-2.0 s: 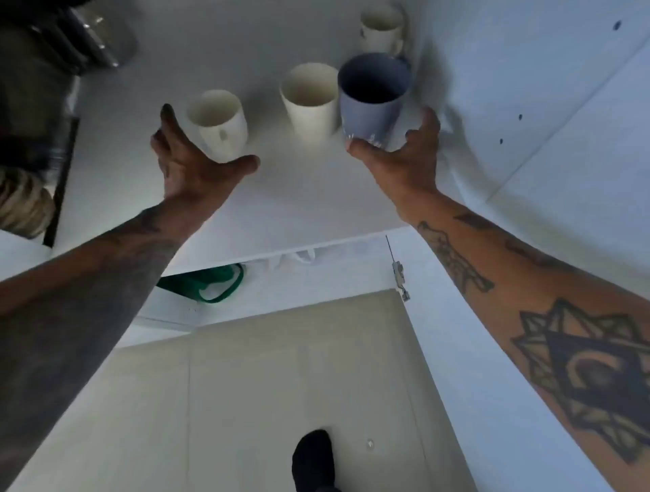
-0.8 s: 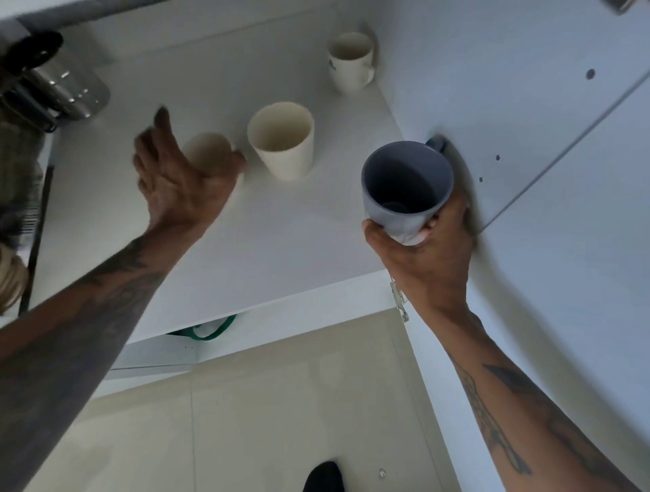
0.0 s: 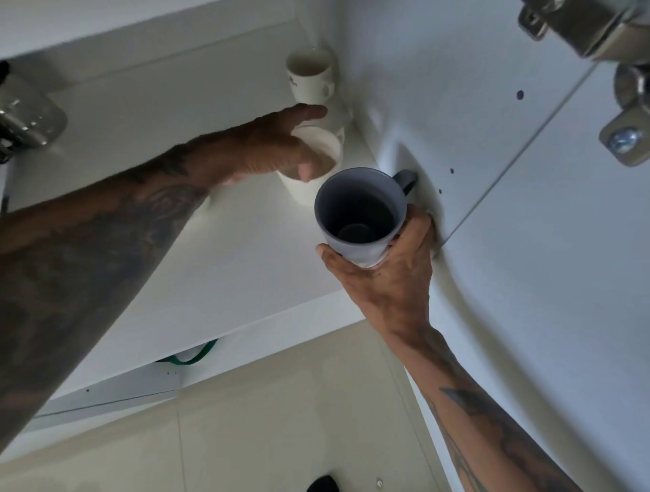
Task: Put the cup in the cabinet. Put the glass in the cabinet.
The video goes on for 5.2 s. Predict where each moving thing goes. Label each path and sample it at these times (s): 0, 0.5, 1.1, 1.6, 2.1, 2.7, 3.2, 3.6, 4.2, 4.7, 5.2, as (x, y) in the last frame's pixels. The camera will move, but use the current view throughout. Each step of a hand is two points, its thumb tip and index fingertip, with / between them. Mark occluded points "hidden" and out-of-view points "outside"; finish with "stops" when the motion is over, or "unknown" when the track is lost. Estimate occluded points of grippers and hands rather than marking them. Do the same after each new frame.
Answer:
gray-blue mug: (361, 215) (364, 215) (362, 216) (358, 214) (355, 215) (351, 200) (354, 206) stops
small white cup: (171, 201) (171, 201) (243, 148) (337, 117) (331, 112) stops
large cream mug: (311, 162) (337, 159) stops
left hand: (318, 169)/(326, 112) (335, 132)/(345, 119) (227, 154)/(227, 152) (316, 116)/(306, 134) (311, 86)/(306, 69) (297, 75)/(291, 90) (225, 202)/(226, 190) unknown
right hand: (321, 247)/(396, 207) (324, 246)/(398, 208) (321, 250)/(396, 209) (323, 243)/(395, 204) (325, 249)/(388, 206) (320, 242)/(385, 192) (323, 324)/(378, 231) unknown

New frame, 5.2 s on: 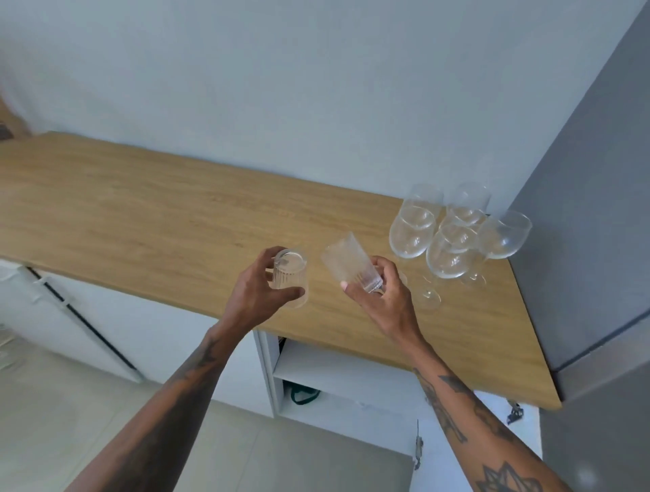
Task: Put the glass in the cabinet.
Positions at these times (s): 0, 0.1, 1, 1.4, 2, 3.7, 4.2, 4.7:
ribbed glass tumbler: (289, 276) (291, 292) (313, 362) (322, 331) hidden hidden (326, 336) (326, 336)
ribbed glass tumbler: (351, 264) (363, 284) (345, 367) (345, 340) hidden hidden hidden (350, 344)
clear wine glass: (410, 239) (410, 239) (410, 239) (410, 239) (410, 239) hidden (374, 407) (386, 355)
clear wine glass: (448, 258) (448, 258) (448, 258) (448, 258) (448, 258) hidden (413, 421) (419, 362)
left hand: (303, 291)/(288, 251) (307, 309)/(289, 266) (324, 376)/(310, 349) (329, 342)/(317, 319) (332, 365)/(336, 363) unknown
right hand: (343, 284)/(364, 260) (357, 305)/(376, 274) (339, 371)/(357, 358) (339, 341)/(353, 329) (363, 397)/(371, 377) unknown

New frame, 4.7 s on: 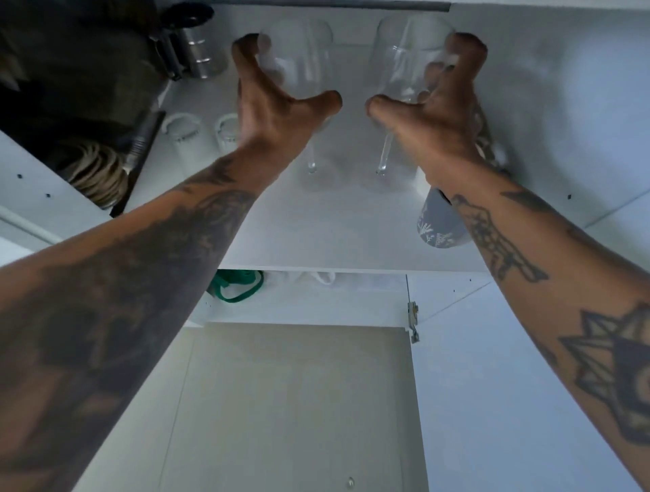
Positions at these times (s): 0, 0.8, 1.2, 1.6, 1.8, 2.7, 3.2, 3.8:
clear wine glass: (300, 86) (305, 53) stops
clear wine glass: (406, 86) (389, 46) stops
clear wine glass: outside outside outside outside outside hidden (242, 391) (291, 142)
clear wine glass: outside outside outside outside outside hidden hidden (398, 149)
left hand: (335, 95)/(270, 48) (317, 155)/(266, 107) unknown
right hand: (372, 96)/(442, 54) (344, 140)/(377, 124) unknown

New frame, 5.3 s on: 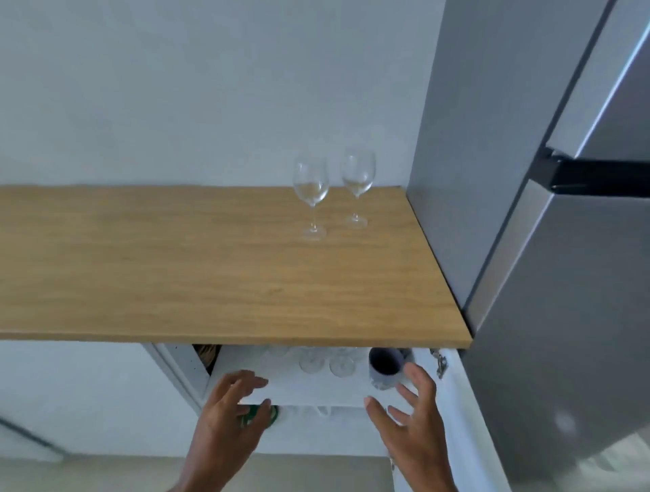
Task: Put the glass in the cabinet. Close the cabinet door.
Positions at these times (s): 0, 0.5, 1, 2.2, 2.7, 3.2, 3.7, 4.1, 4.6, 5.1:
clear wine glass: (312, 192) (312, 192) (310, 180) (278, 382) (302, 390) (308, 368) (308, 357) (309, 346) (306, 354) (306, 354)
clear wine glass: (357, 184) (357, 184) (358, 169) (387, 364) (359, 382) (350, 365) (347, 354) (345, 341) (344, 342) (341, 355)
left hand: (267, 410)/(270, 386) (309, 189)/(281, 158) (327, 183)/(296, 159) (309, 410)/(249, 344) (323, 408)/(285, 370) (326, 380)/(292, 352) (324, 367)/(294, 339) (323, 356)/(295, 328) (319, 364)/(286, 330) (406, 469)/(408, 464)
right hand: (368, 403)/(402, 361) (394, 176)/(428, 148) (343, 173)/(372, 149) (365, 402)/(416, 319) (338, 405)/(371, 367) (334, 379)/(365, 348) (331, 369)/(363, 341) (332, 354)/(359, 325) (334, 353)/(364, 318) (391, 425)/(389, 399)

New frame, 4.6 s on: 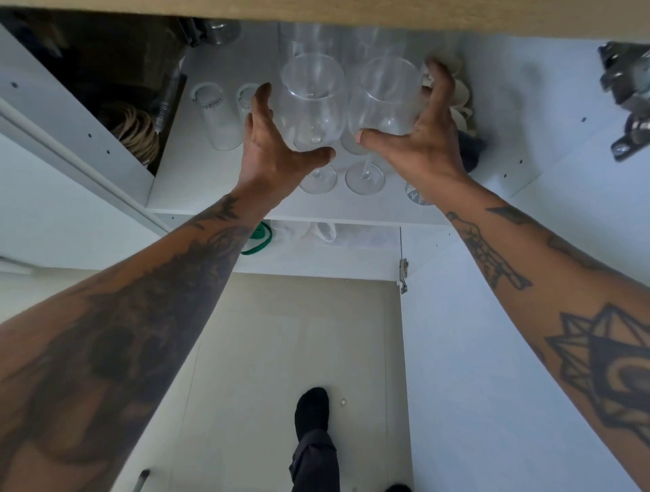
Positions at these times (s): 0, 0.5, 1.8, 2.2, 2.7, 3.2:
clear wine glass: (383, 114) (378, 133) (378, 133) (378, 133) hidden hidden
white cabinet door: (523, 350) (523, 350) (398, 290) (329, 276) (317, 241) (320, 235)
left hand: (333, 153)/(269, 90) (612, 355)/(589, 336) unknown
right hand: (363, 131)/(431, 64) (541, 247)/(520, 193) (395, 475)/(467, 310) (255, 298)/(359, 154) (264, 171)/(328, 22) outside

